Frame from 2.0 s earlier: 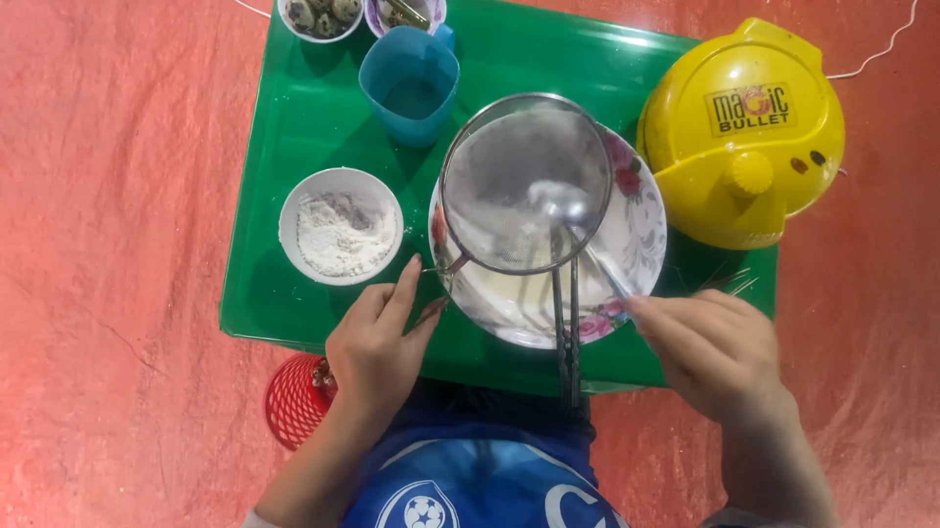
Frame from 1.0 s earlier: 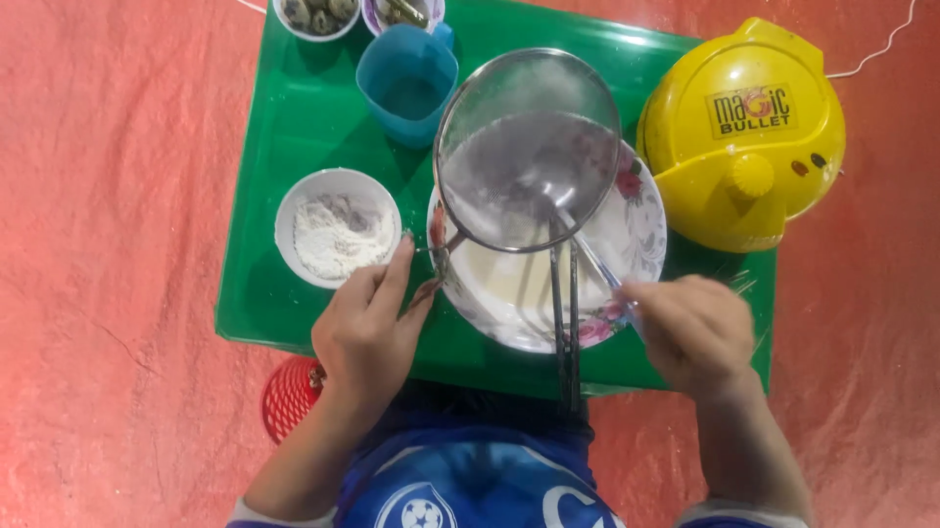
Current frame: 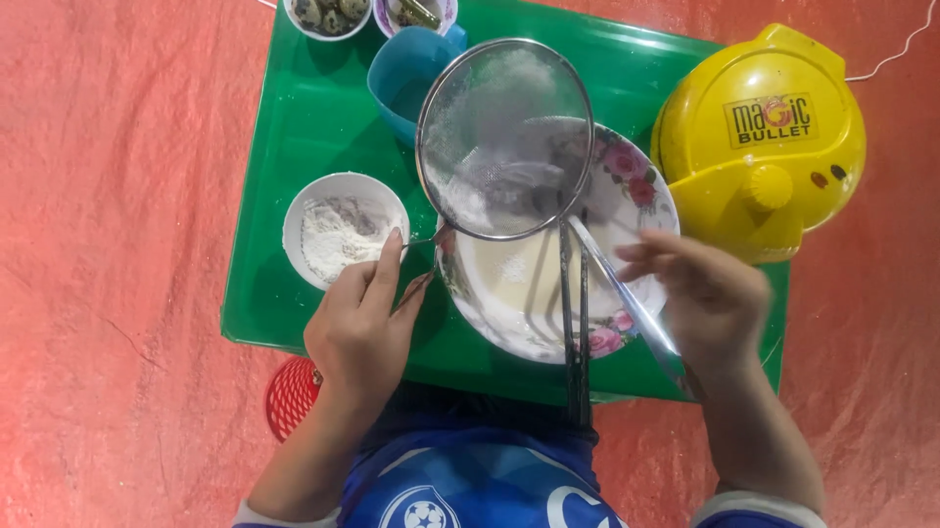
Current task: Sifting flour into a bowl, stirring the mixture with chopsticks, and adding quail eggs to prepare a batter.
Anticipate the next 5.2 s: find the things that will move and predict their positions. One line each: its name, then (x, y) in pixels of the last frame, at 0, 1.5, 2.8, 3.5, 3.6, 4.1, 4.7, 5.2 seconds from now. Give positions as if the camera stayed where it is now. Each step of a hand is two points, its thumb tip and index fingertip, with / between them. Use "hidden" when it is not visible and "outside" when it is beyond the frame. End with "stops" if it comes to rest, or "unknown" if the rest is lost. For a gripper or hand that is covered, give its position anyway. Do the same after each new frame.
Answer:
metal mesh sieve: (504, 142) (497, 159) (527, 207) (531, 208) (534, 207) (560, 220) stops
metal spoon: (605, 221) (623, 229) (637, 261) (666, 294) (637, 308) (548, 342) (565, 331) (567, 335)
left hand: (414, 266)/(390, 237) (417, 295)/(380, 264) (434, 313)/(409, 284) (443, 319)/(415, 281) (443, 320)/(419, 282) (463, 323)/(444, 293) stops
right hand: (663, 257)/(647, 237) (682, 296)/(665, 279) (697, 290)/(667, 285) (682, 318)/(699, 303) (643, 330)/(662, 318) (524, 389)/(545, 379) (591, 393)/(590, 391) (593, 389)/(590, 380)

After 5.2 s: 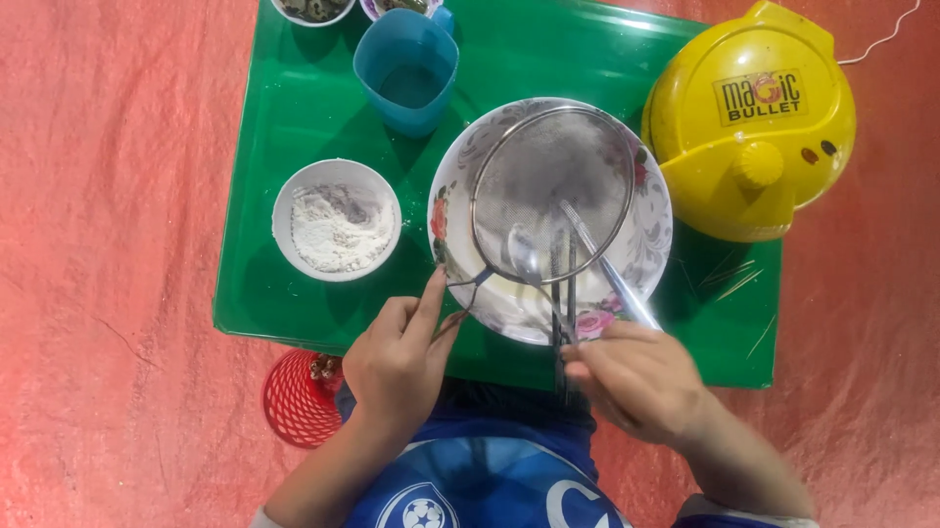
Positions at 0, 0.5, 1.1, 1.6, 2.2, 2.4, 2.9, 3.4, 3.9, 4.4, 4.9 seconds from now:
metal mesh sieve: (551, 198) (544, 191) (537, 194) (538, 199) (540, 207) (543, 207) (554, 224) (561, 234) (562, 227) (563, 221) (566, 217)
metal spoon: (560, 315) (613, 287) (600, 278) (631, 279) (599, 300) (605, 295) (610, 293) (611, 297) (618, 294) (623, 280) (652, 256)
left hand: (456, 305)/(436, 272) (448, 306)/(427, 273) (443, 310)/(422, 272) (449, 310)/(419, 270) (456, 313)/(429, 271) (455, 314)/(430, 270) (463, 328)/(440, 276) (469, 335)/(449, 284) (470, 329)/(449, 284) stops
right hand: (586, 368)/(583, 359) (641, 354)/(635, 336) (616, 327)/(604, 316) (659, 311)/(653, 312) (641, 364)/(623, 324) (643, 346)/(632, 327) (634, 336)/(634, 318) (643, 343)/(633, 325) (651, 342)/(636, 318) (672, 323)/(654, 312) (686, 308)/(670, 286)

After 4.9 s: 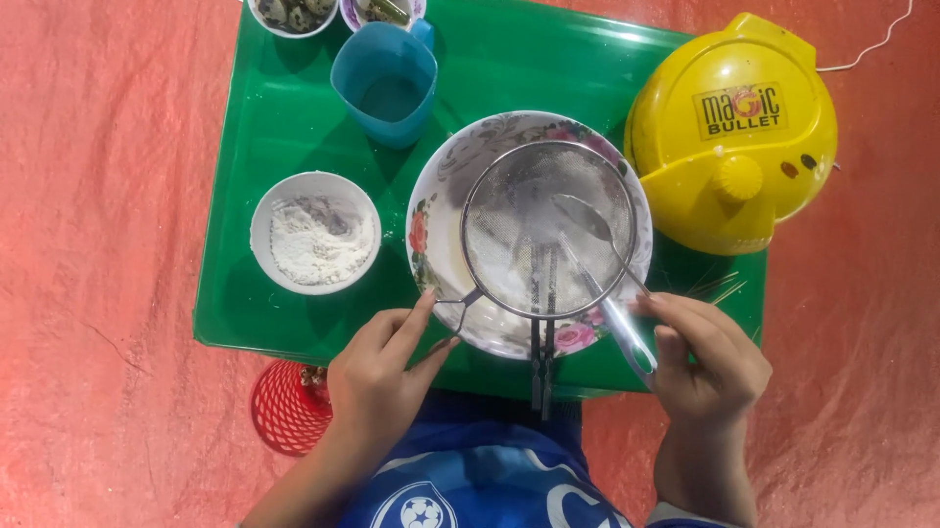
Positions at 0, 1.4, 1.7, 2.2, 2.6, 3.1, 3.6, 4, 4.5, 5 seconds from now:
metal mesh sieve: (548, 230) (525, 224) (533, 225) (535, 227) (533, 227) (534, 224) (530, 219) stops
metal spoon: (630, 273) (614, 291) (607, 292) (630, 276) (615, 310) (571, 285) (584, 277) (589, 276) (581, 307) (576, 308)
left hand: (452, 337)/(429, 292) (429, 325)/(414, 291) (433, 326)/(417, 291) (434, 326)/(422, 289) (435, 324)/(423, 288) (432, 322)/(424, 286) stops
right hand: (663, 325)/(649, 303) (653, 318)/(636, 312) (653, 323)/(639, 308) (688, 290)/(691, 287) (658, 325)/(649, 323) (611, 320)/(606, 309) (618, 312)/(617, 306) (625, 300)/(621, 299) (635, 339)/(623, 330) (628, 344)/(617, 329)

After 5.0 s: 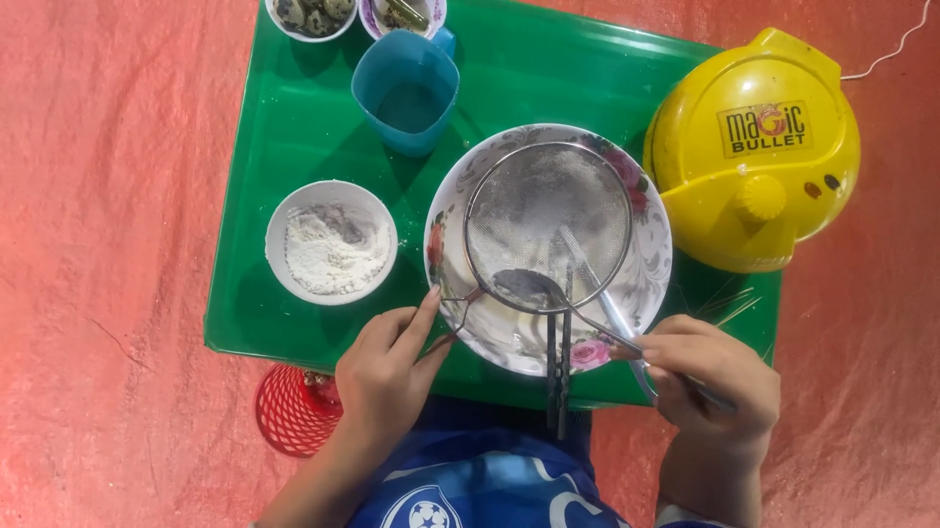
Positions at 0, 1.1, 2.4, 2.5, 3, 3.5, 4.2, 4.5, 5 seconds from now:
metal spoon: (598, 327) (599, 323) (547, 330) (542, 334) (532, 349) (549, 337) (533, 348) (584, 323) (567, 328)
right hand: (652, 367)/(640, 350) (647, 361)/(640, 347) (558, 407)/(563, 384) (544, 413)/(553, 392) (533, 435)/(538, 406) (572, 412)/(566, 390) (533, 419)/(537, 388) (600, 365)/(588, 345) (617, 357)/(599, 339)

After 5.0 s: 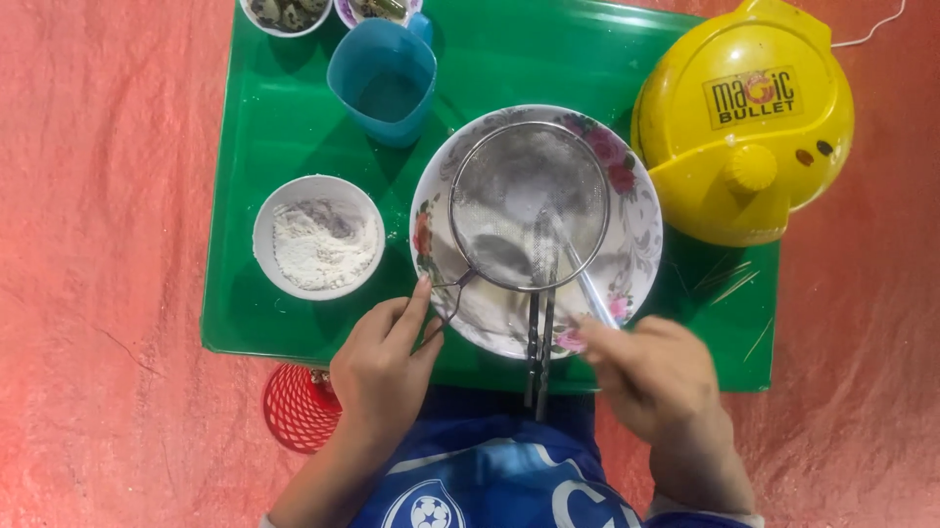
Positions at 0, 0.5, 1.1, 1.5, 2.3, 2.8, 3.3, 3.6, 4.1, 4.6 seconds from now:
metal mesh sieve: (529, 208) (536, 209) (395, 192) (308, 239) (316, 238) stops
metal spoon: (560, 309) (610, 262) (435, 261) (316, 295) stops
long metal ladle: (585, 280) (585, 280) (585, 280) (585, 280) (585, 280) (590, 268) (597, 261) (614, 253) (624, 269) (585, 340)
pair of black chopsticks: (540, 317) (540, 317) (540, 317) (540, 317) (540, 317) (540, 317) (540, 309) (540, 323) (553, 345) (537, 356)
left hand: (429, 311)/(422, 280) (434, 315)/(427, 281) (320, 330)/(295, 288) (222, 362)/(216, 319) (260, 411)/(157, 321) (524, 440)/(515, 335) (574, 422)/(554, 325) (556, 419)/(548, 352) (552, 424)/(552, 370) (545, 426)/(546, 376)
right hand: (609, 336)/(589, 318) (642, 300)/(629, 286) (696, 358)/(718, 299) (729, 327)/(722, 304) (667, 353)/(679, 324) (607, 346)/(620, 309) (645, 320)/(651, 299) (662, 317)/(655, 302) (692, 364)/(690, 365) (707, 497)/(697, 475)

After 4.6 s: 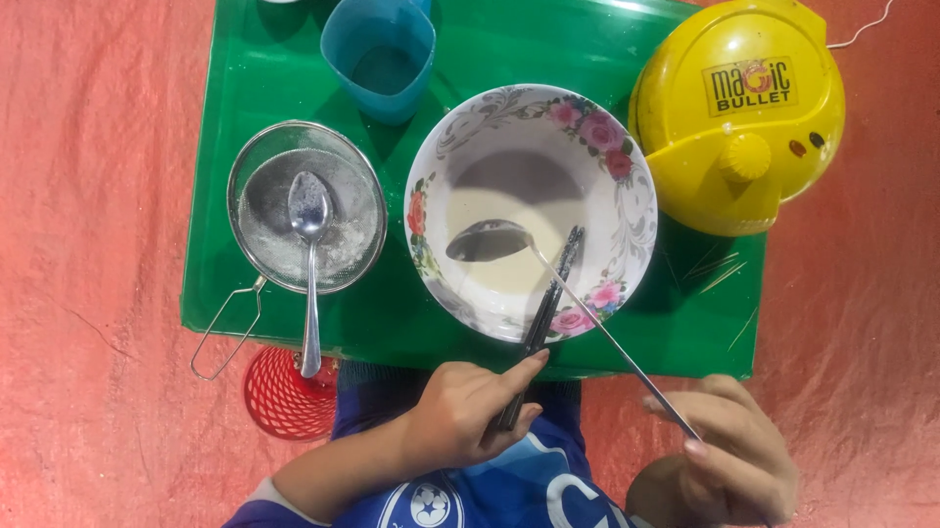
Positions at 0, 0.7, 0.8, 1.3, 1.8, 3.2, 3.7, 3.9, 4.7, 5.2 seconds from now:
long metal ladle: (587, 312) (642, 294) (639, 274) (628, 242) (634, 273) (590, 262) (581, 278) (632, 273) (652, 286) (654, 289)
pair of black chopsticks: (539, 327) (540, 326) (539, 329) (546, 339) (544, 341) (515, 342) (509, 348) (506, 349) (410, 318) (449, 266)
left hand: (538, 405)/(541, 354) (543, 416)/(545, 364) (546, 420)/(547, 369) (557, 449)/(557, 383) (555, 455)/(555, 383) (497, 420)/(507, 367) (475, 418)/(490, 380) (475, 415)/(489, 379) (394, 354)/(398, 344) (474, 259)/(455, 271)
right hand: (698, 471)/(690, 449) (708, 401)/(704, 403) (697, 362)/(695, 369) (693, 312)/(689, 295) (711, 344)/(703, 344) (689, 319)/(670, 302) (666, 332)/(649, 308) (710, 325)/(684, 307) (765, 332)/(734, 314) (763, 334)/(744, 315)

